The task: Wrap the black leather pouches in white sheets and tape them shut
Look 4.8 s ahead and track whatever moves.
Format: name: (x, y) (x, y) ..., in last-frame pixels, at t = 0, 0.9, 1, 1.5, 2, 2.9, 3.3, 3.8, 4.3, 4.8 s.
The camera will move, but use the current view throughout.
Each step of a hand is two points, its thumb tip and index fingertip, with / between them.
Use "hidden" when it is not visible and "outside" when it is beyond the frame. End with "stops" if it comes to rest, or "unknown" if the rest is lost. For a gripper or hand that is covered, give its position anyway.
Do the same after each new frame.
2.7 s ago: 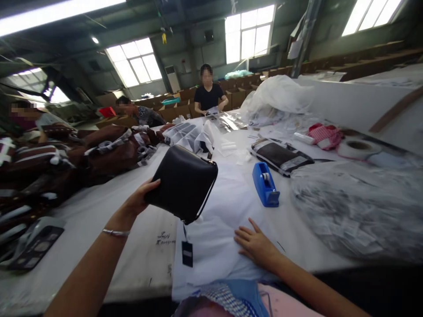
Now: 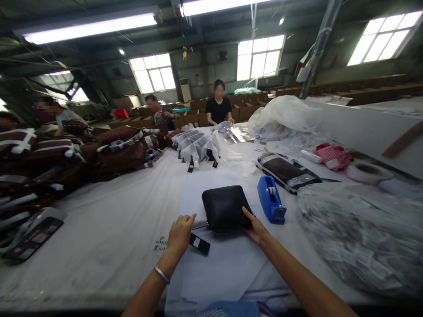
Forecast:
thin white wrapping sheet: (218, 242) (218, 242) (218, 242) (218, 242) (218, 242) (218, 242) (212, 187) (217, 210) (226, 226) (226, 225)
left hand: (187, 231)/(197, 215) (227, 225)/(228, 208) (227, 226)/(228, 208) (228, 228)/(229, 211) (225, 227)/(229, 211) (228, 231)/(230, 212) (226, 229)/(230, 211) (227, 228)/(229, 210) (228, 229)/(229, 212) (229, 231)/(230, 214)
right hand: (242, 209)/(240, 208) (241, 212)/(240, 211) (244, 215)/(244, 213) (260, 271)/(253, 260) unknown

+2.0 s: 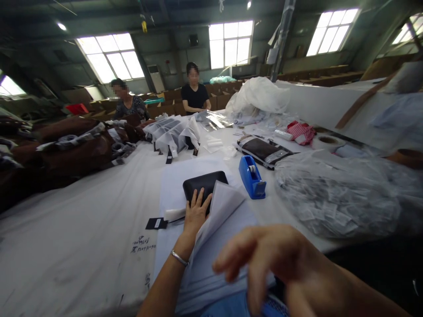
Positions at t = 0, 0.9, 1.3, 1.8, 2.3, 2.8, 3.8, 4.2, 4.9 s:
thin white wrapping sheet: (213, 214) (213, 214) (189, 171) (192, 190) (207, 207) (207, 207) (211, 208) (211, 209) (207, 204)
left hand: (209, 211)/(211, 194) (213, 214)/(213, 195) (211, 213)/(213, 195) (212, 211)/(212, 193) (213, 213)/(212, 195) (213, 214)/(213, 196) (216, 207)/(219, 196) (218, 205)/(218, 194) (206, 196)/(211, 192)

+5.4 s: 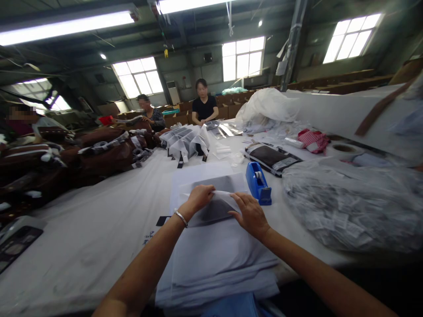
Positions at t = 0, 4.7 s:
left hand: (213, 193)/(215, 192) (220, 200)/(216, 185)

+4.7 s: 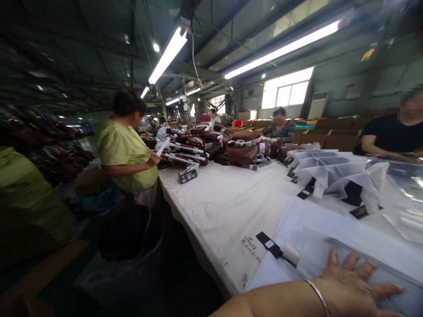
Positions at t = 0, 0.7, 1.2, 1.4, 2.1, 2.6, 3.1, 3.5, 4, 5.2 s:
piece of clear tape: hidden hidden hidden hidden hidden outside (418, 280) outside stops
left hand: outside/(404, 287) outside/(405, 290) (410, 316)/(403, 286) (401, 312)/(400, 286) (399, 309)/(398, 281) (386, 288)/(390, 265) (385, 291)/(395, 271) (384, 291)/(393, 271) (385, 293)/(390, 273) (361, 262)/(375, 247)

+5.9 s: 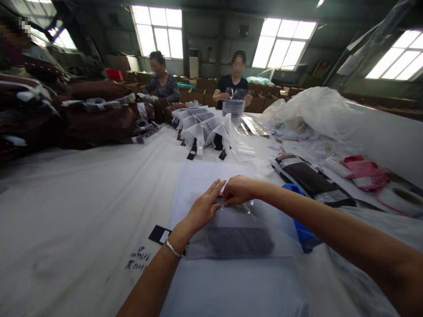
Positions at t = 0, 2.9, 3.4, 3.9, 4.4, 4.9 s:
black leather pouch with tag: (239, 229) (231, 150) (228, 146) (226, 139) stops
thin white wrapping sheet: (239, 229) (233, 150) (231, 147) (229, 140) stops
left hand: (217, 205)/(224, 181) (238, 143)/(236, 136) (242, 161)/(236, 165) (239, 197)/(240, 189) (236, 297)/(240, 268) outside/(245, 301)

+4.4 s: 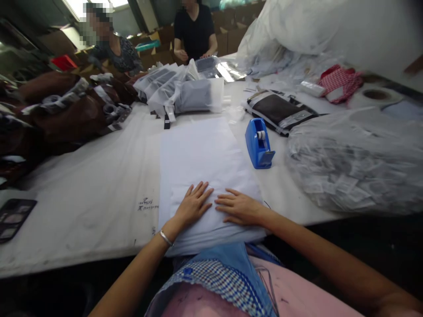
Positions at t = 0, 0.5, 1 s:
left hand: (211, 205)/(213, 190) (213, 217)/(216, 204) (207, 229)/(210, 218)
right hand: (224, 221)/(216, 210) (249, 228)/(241, 217) (249, 222)/(243, 216)

